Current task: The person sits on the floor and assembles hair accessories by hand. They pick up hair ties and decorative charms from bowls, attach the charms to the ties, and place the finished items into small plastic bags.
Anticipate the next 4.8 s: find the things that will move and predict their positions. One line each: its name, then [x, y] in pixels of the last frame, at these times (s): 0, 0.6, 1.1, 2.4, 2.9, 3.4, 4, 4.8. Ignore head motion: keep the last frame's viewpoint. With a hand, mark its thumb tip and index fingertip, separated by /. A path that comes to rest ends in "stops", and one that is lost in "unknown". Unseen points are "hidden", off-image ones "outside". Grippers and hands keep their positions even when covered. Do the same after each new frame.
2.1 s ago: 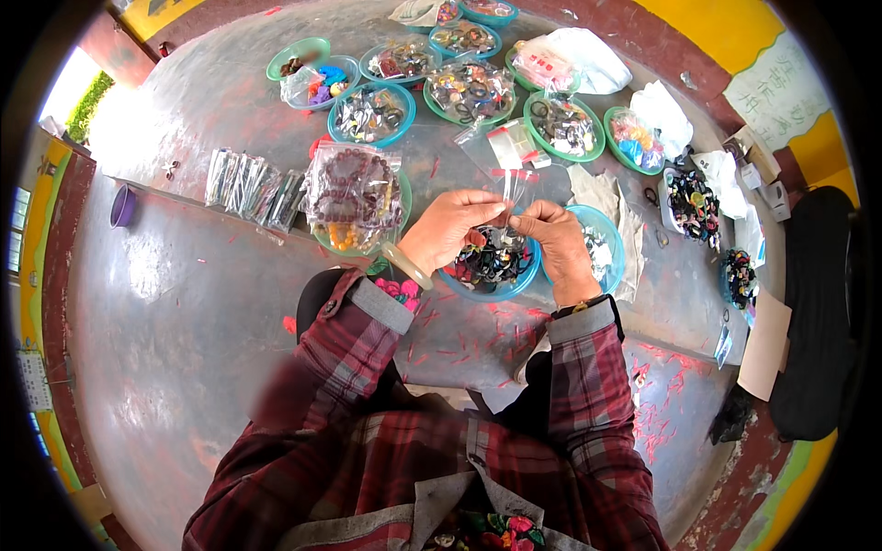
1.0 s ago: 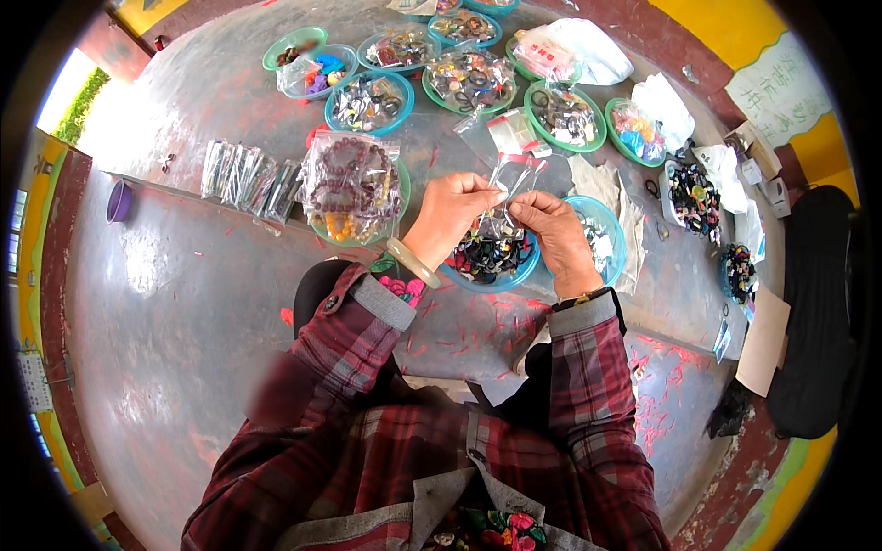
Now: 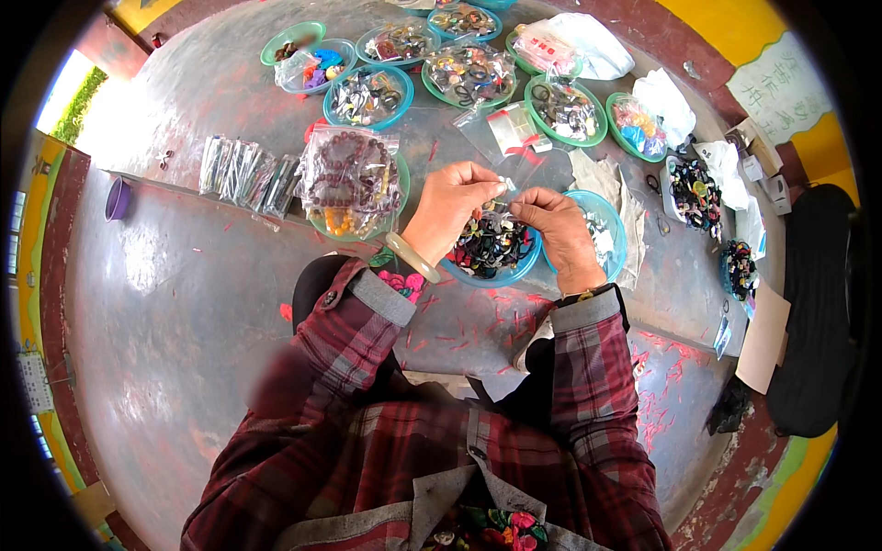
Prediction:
small clear plastic bag with red strip: [504, 193] [522, 174] [498, 172] [513, 170] [520, 169] [524, 178] [512, 172] [516, 196]
left hand: [498, 188]/[500, 185] [502, 193]/[507, 190] [516, 194]/[519, 191] [503, 192]/[505, 189] [501, 189]/[503, 187] [506, 187]/[516, 186] [496, 182]/[502, 187] [502, 206]/[500, 202]

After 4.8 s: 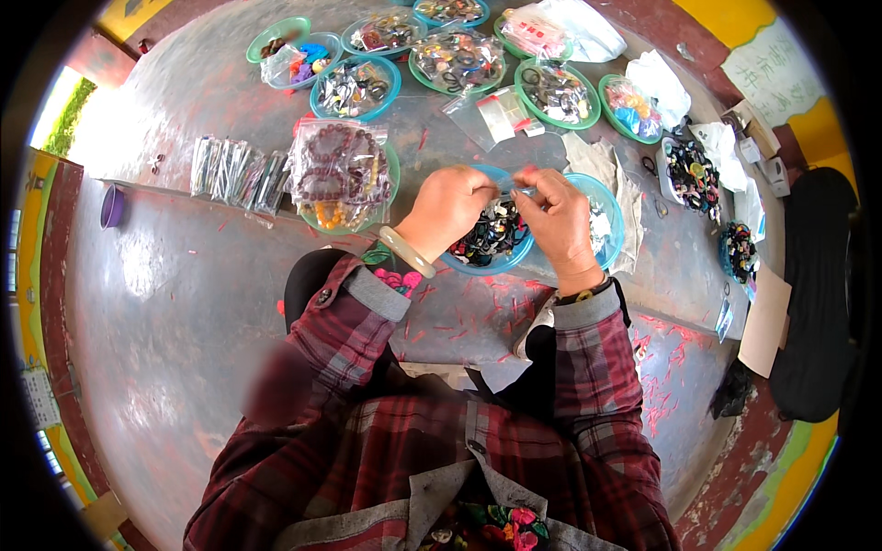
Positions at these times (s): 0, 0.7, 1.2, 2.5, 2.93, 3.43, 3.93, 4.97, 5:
small clear plastic bag with red strip: [507, 180] [511, 179] [514, 184] [508, 187] [499, 185] [491, 186] [486, 184] [462, 173] [458, 169]
left hand: [493, 192]/[491, 188] [490, 174]/[495, 177] [491, 174]/[497, 176] [493, 173]/[502, 175] [490, 171]/[500, 171] [489, 173]/[497, 174] [480, 165]/[492, 168] [463, 146]/[467, 145] [455, 138]/[459, 136]
right hand: [516, 197]/[518, 178] [541, 179]/[531, 175] [547, 179]/[529, 182] [540, 183]/[519, 183] [552, 170]/[514, 176] [556, 170]/[511, 182] [550, 172]/[515, 179] [531, 181]/[522, 162] [541, 175]/[534, 157]

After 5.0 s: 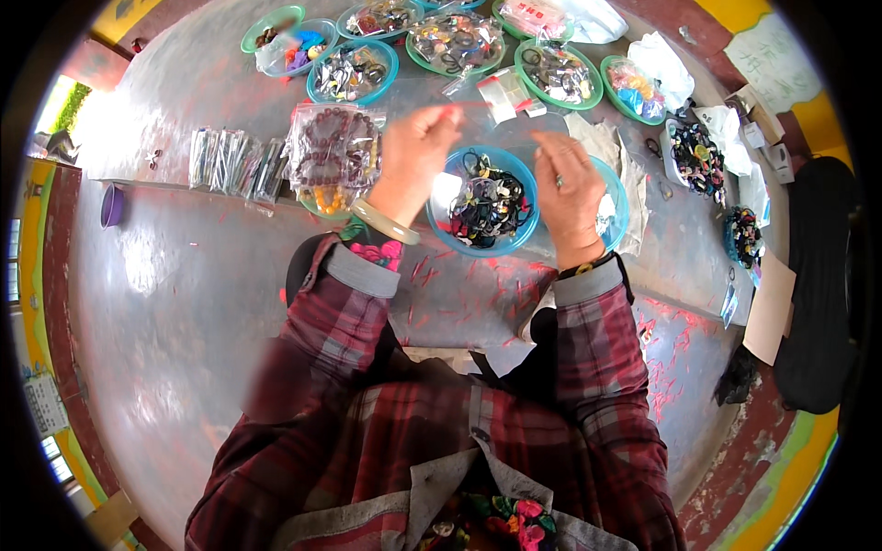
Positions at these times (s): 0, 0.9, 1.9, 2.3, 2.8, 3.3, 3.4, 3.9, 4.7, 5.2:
small clear plastic bag with red strip: [459, 149] [435, 126] [450, 129] [465, 148] [499, 185] [511, 207] [512, 207] [507, 192] [506, 191] [508, 199]
black hair tie with charms: hidden [489, 198] [522, 154] [553, 145] [547, 139] [521, 161] [527, 161] [517, 141] [513, 132] [502, 153]
left hand: [455, 117]/[459, 115] [420, 98]/[426, 97] [438, 104]/[445, 106] [459, 121]/[466, 123] [491, 167]/[490, 168] [513, 184]/[523, 185] [515, 184]/[523, 188] [507, 162]/[521, 166] [498, 156]/[519, 153] [504, 162]/[523, 166]
right hand: [544, 153]/[537, 134] [485, 204]/[490, 202] [539, 156]/[532, 153] [565, 144]/[553, 142] [568, 142]/[556, 137] [537, 162]/[532, 154] [539, 160]/[534, 142] [543, 175]/[545, 113] [537, 180]/[535, 141] [546, 183]/[541, 161]

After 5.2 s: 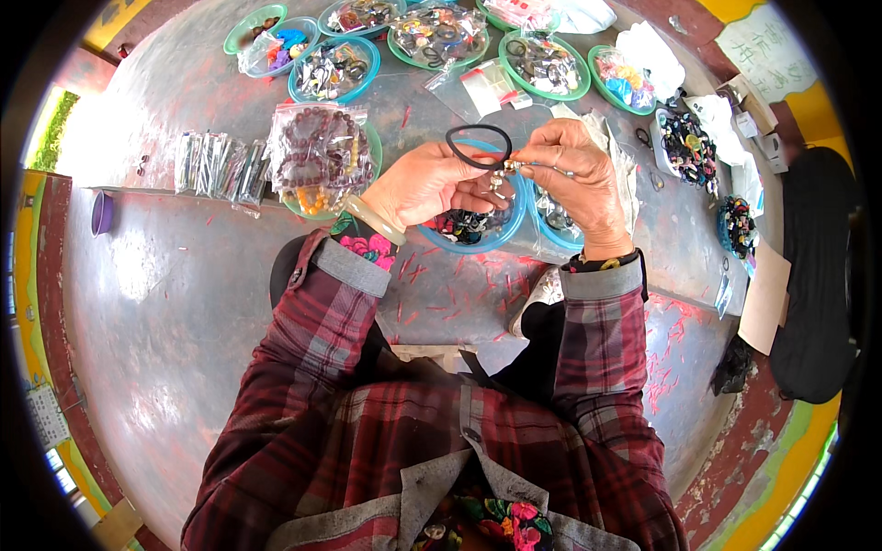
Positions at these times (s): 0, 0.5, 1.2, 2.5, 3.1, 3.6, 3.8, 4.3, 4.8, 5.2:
black hair tie with charms: [480, 149] [485, 167] [481, 163] [465, 170] [483, 188] [491, 206] [491, 206] [482, 194] [477, 193] [475, 182]
left hand: [482, 158]/[503, 160] [499, 168]/[510, 178] [494, 161]/[507, 171] [495, 173]/[502, 174] [502, 184]/[500, 169] [493, 189]/[505, 163] [493, 190]/[506, 160] [494, 183]/[502, 149] [500, 194]/[498, 192] [494, 178]/[490, 168]
right hand: [527, 178]/[520, 155] [521, 196]/[511, 181] [518, 180]/[515, 170] [527, 179]/[513, 150] [509, 165]/[523, 174] [508, 170]/[514, 175] [508, 174]/[512, 180] [526, 179]/[525, 185] [518, 191]/[520, 191] [504, 182]/[504, 176]

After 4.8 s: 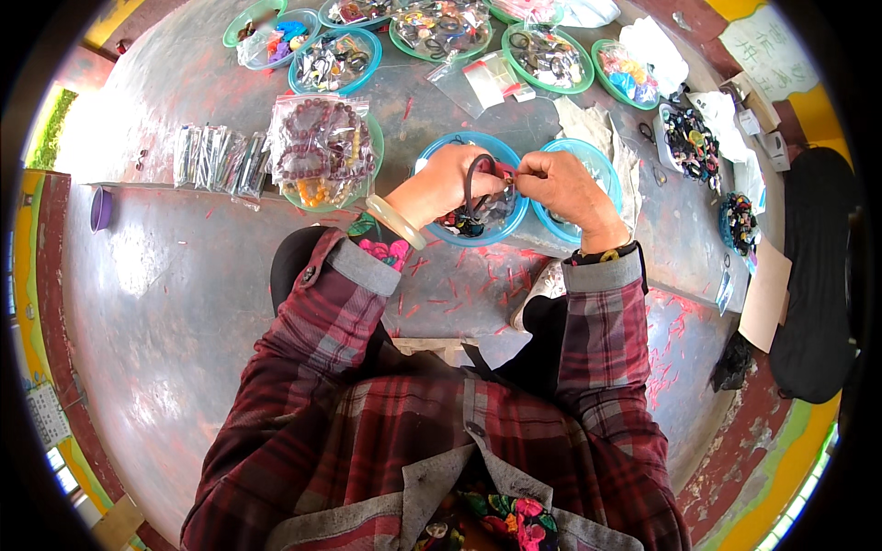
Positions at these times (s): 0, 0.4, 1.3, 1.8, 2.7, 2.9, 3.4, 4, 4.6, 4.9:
black hair tie with charms: [481, 185] [479, 173] [482, 134] [515, 146] [530, 140] [536, 160] [539, 162] [527, 169] stops
left hand: [505, 186]/[503, 184] [498, 170]/[495, 159] [499, 161]/[503, 155] [512, 178]/[518, 176] [505, 162]/[506, 162] [510, 176]/[506, 176] [508, 172]/[511, 171] [508, 180]/[512, 170] [506, 165]/[515, 165] [504, 153]/[513, 158]
right hand: [523, 183]/[524, 183] [509, 175]/[508, 168] [528, 158]/[523, 154] [530, 147]/[525, 142] [549, 139]/[541, 141] [534, 150]/[534, 134] [544, 160]/[542, 151] [537, 167]/[536, 162] [543, 152]/[541, 142] [542, 155]/[538, 144]

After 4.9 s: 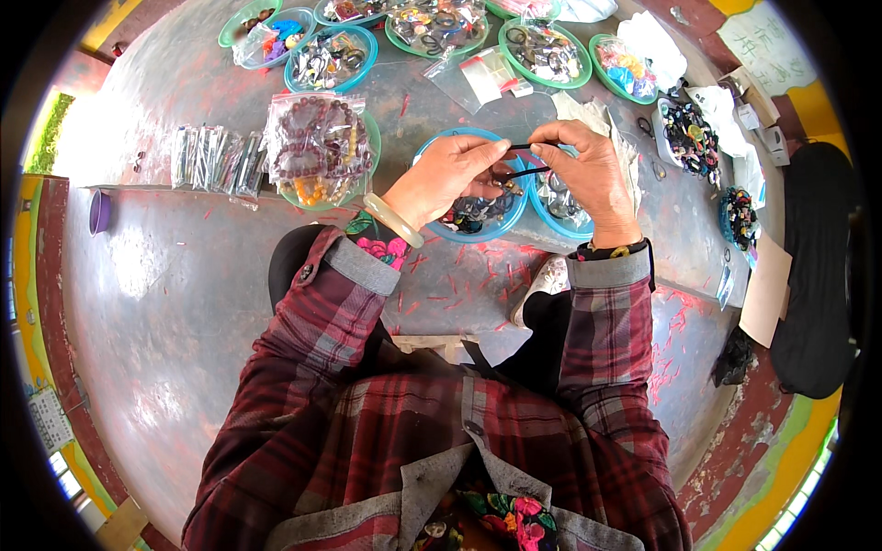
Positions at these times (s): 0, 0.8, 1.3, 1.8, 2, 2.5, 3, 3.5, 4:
small clear plastic bag with red strip: [496, 190] [493, 186] [492, 181] [490, 173] [487, 169] [490, 170] [490, 167] [491, 167] [493, 159]
black hair tie with charms: [522, 160] [507, 170] [506, 168] [496, 170] stops
left hand: [502, 149]/[511, 153] [496, 146]/[506, 154] [497, 143]/[508, 150] [490, 135]/[500, 145] [482, 129]/[495, 138] [487, 131]/[499, 137] [480, 127]/[492, 136] [481, 130]/[493, 137] [486, 140]/[495, 134]
right hand: [540, 151]/[537, 139] [519, 165]/[514, 153] [528, 160]/[523, 149] [525, 156]/[515, 141] [529, 156]/[518, 137] [515, 164]/[506, 153] [509, 157]/[504, 140] [513, 154]/[510, 145] [510, 134]/[520, 118]

